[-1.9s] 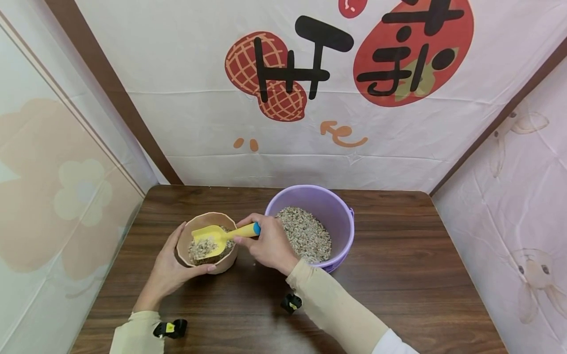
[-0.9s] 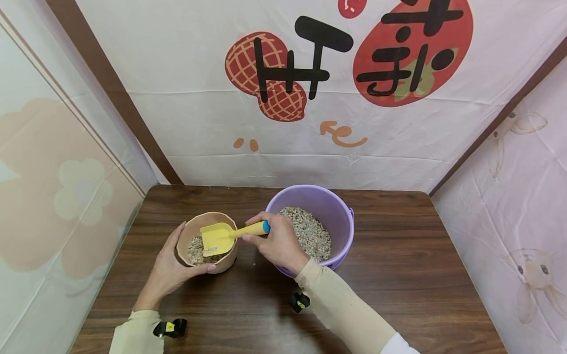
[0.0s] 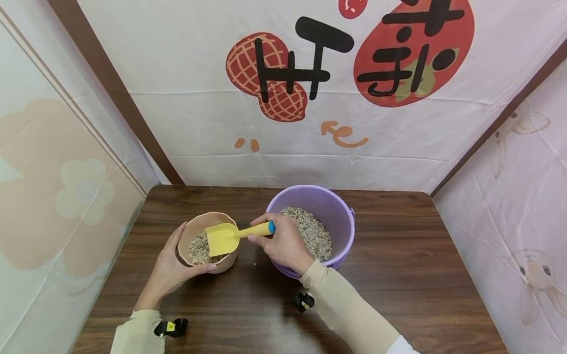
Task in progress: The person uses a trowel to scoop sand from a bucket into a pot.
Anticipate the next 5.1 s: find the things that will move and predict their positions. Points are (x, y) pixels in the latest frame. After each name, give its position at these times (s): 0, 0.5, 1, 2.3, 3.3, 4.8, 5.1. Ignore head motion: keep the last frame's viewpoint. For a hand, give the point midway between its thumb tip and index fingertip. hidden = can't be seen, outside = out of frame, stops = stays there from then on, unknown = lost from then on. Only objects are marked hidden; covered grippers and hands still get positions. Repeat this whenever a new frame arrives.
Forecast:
yellow toy trowel with blue handle tip: (239, 234) (249, 229) (277, 217) (336, 224) (338, 227) stops
right hand: (238, 231) (252, 227) (285, 217) (345, 226) stops

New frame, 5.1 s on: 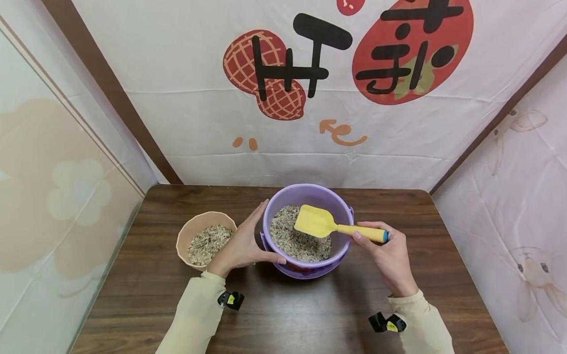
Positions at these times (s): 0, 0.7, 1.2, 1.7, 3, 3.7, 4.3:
yellow toy trowel with blue handle tip: (338, 227) (337, 235) (332, 236) (325, 235) (336, 233) (324, 232) (318, 227)
right hand: (344, 229) (340, 233) (332, 233) (326, 230) (337, 224) (327, 222) (323, 217)

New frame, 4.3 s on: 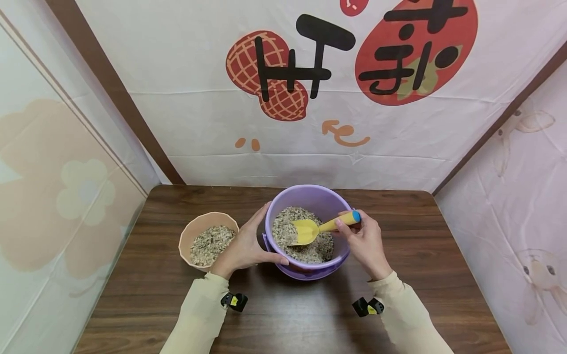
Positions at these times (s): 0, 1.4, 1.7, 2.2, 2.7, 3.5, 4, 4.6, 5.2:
yellow toy trowel with blue handle tip: (321, 228) (315, 226) (315, 225) (323, 224) (332, 219) (338, 219) (338, 220) (335, 221) (330, 219)
right hand: (325, 218) (317, 225) (319, 224) (329, 224) (341, 221) (347, 221) (347, 222) (344, 223) (340, 221)

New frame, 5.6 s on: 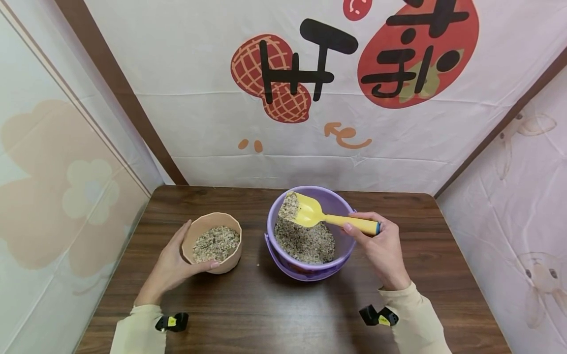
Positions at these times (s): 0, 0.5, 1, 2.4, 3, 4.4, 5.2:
yellow toy trowel with blue handle tip: (325, 217) (287, 222) (258, 226) (253, 231) (255, 229) (291, 221) (332, 221)
right hand: (335, 220) (296, 223) (263, 225) (251, 230) (253, 230) (299, 221) (340, 223)

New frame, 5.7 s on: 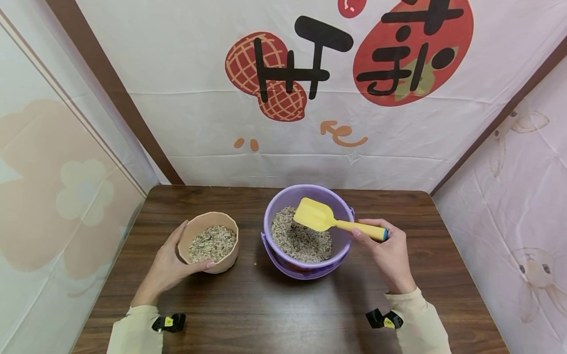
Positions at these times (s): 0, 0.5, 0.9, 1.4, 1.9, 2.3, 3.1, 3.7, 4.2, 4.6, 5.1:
yellow toy trowel with blue handle tip: (337, 223) (338, 224) (338, 223) (338, 225) (336, 225) (335, 224) (334, 224) (335, 224) (337, 223) (338, 226) (333, 235)

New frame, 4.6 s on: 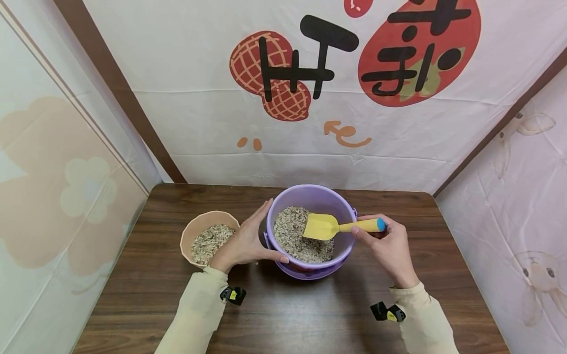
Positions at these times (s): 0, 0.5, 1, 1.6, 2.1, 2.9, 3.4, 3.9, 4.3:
yellow toy trowel with blue handle tip: (341, 227) (336, 236) (332, 238) (325, 235) (325, 233) (321, 226) (316, 222) stops
right hand: (343, 224) (337, 227) (331, 233) (324, 231) (326, 229) (323, 220) (318, 216) (317, 217) (317, 223)

